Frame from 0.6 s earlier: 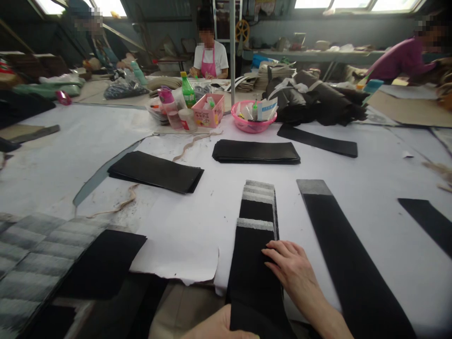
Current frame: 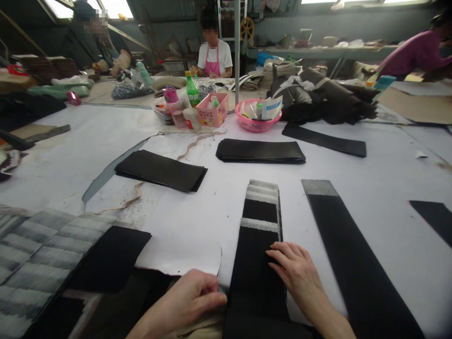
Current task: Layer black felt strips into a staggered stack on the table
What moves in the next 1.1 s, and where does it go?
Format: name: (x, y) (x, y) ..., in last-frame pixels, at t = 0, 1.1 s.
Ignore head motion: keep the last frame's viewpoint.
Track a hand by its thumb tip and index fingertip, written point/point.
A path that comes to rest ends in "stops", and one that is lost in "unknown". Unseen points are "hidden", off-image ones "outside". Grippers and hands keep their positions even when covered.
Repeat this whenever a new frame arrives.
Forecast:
left hand: (225, 294)/(214, 309) (259, 274)/(262, 249)
right hand: (274, 260)/(267, 254) (333, 254)/(340, 248)

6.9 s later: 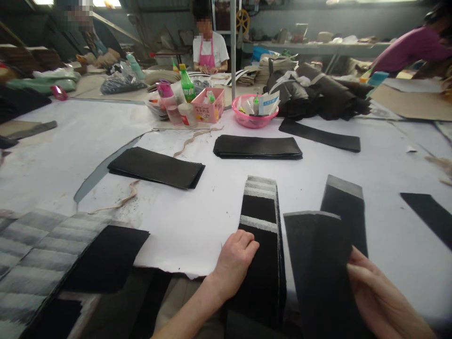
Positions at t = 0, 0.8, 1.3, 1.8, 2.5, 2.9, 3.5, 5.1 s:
black felt strip with grey edge: (321, 278) (324, 269) (340, 273) (280, 281) (278, 275) (259, 287) (260, 272) (253, 256)
left hand: (253, 250)/(259, 250) outside/(305, 318) outside/(316, 328) outside/(270, 324) outside/(269, 303) (225, 283)/(218, 282) (247, 234)/(240, 240) (225, 212)/(228, 211)
right hand: (335, 264)/(325, 240) (342, 251)/(342, 223) unknown

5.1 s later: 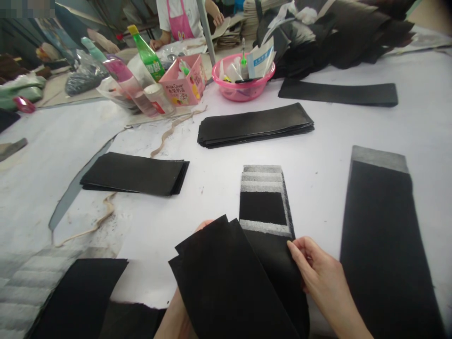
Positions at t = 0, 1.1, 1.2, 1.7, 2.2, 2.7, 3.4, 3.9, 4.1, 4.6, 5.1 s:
black felt strip with grey edge: (258, 282) (264, 288) (266, 288) (268, 285) (269, 286) (268, 290) (264, 287) (266, 280) (264, 279) (264, 276) (262, 266)
left hand: (213, 225)/(221, 219) (236, 252)/(234, 262) (242, 250)/(236, 247) (245, 247)/(238, 245) (246, 249)/(238, 249) (251, 252)/(240, 248) (243, 238)/(241, 250) (242, 230)/(238, 244) (242, 228)/(237, 242) (241, 229)/(237, 242) (238, 230)/(237, 240)
right hand: (290, 246)/(292, 258) (288, 245)/(292, 256) (288, 245)/(291, 256) (291, 249)/(290, 252) (284, 254)/(288, 261) (298, 267)/(301, 274) (290, 248)/(293, 259) (287, 240)/(291, 253) stops

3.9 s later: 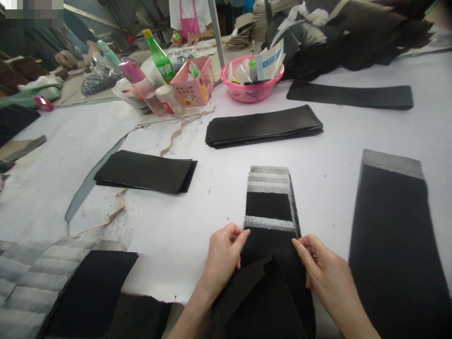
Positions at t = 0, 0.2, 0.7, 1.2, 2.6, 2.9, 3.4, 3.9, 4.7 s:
black felt strip with grey edge: (272, 281) (270, 279) (270, 277) (268, 267) (272, 276) (269, 276) (270, 278) (270, 280) (270, 282)
left hand: (249, 230)/(244, 244) (249, 228)/(244, 242) (248, 229)/(243, 242) (245, 230)/(243, 240) (248, 228)/(243, 241) (247, 228)/(243, 240) (247, 227)/(243, 240) (247, 228)/(243, 241) (242, 231)/(243, 228)

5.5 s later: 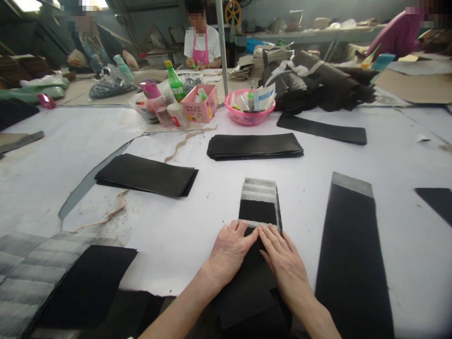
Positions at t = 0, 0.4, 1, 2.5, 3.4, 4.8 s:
left hand: (250, 239)/(257, 230) (239, 237)/(248, 226) (243, 230)/(245, 233) (250, 227)/(251, 225) (247, 225)/(249, 223) (249, 229)/(252, 225)
right hand: (265, 248)/(259, 230) (274, 250)/(275, 230) (262, 227)/(261, 225) (262, 226)/(263, 232) (264, 231)/(258, 229) (265, 231)/(257, 230)

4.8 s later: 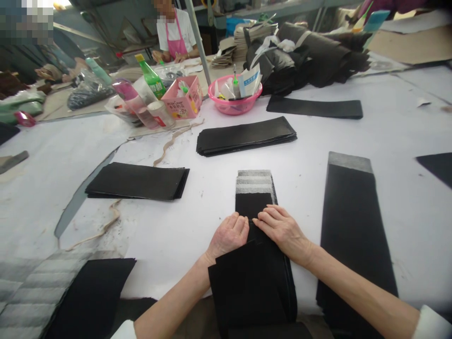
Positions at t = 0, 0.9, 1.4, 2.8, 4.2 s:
left hand: (245, 224)/(249, 219) (243, 223)/(246, 221) (246, 228)/(254, 218) (238, 229)/(243, 222) (253, 230)/(263, 222)
right hand: (262, 224)/(254, 224) (264, 225)/(257, 223) (266, 226)/(260, 224) (271, 227)/(264, 225) (277, 229)/(270, 225)

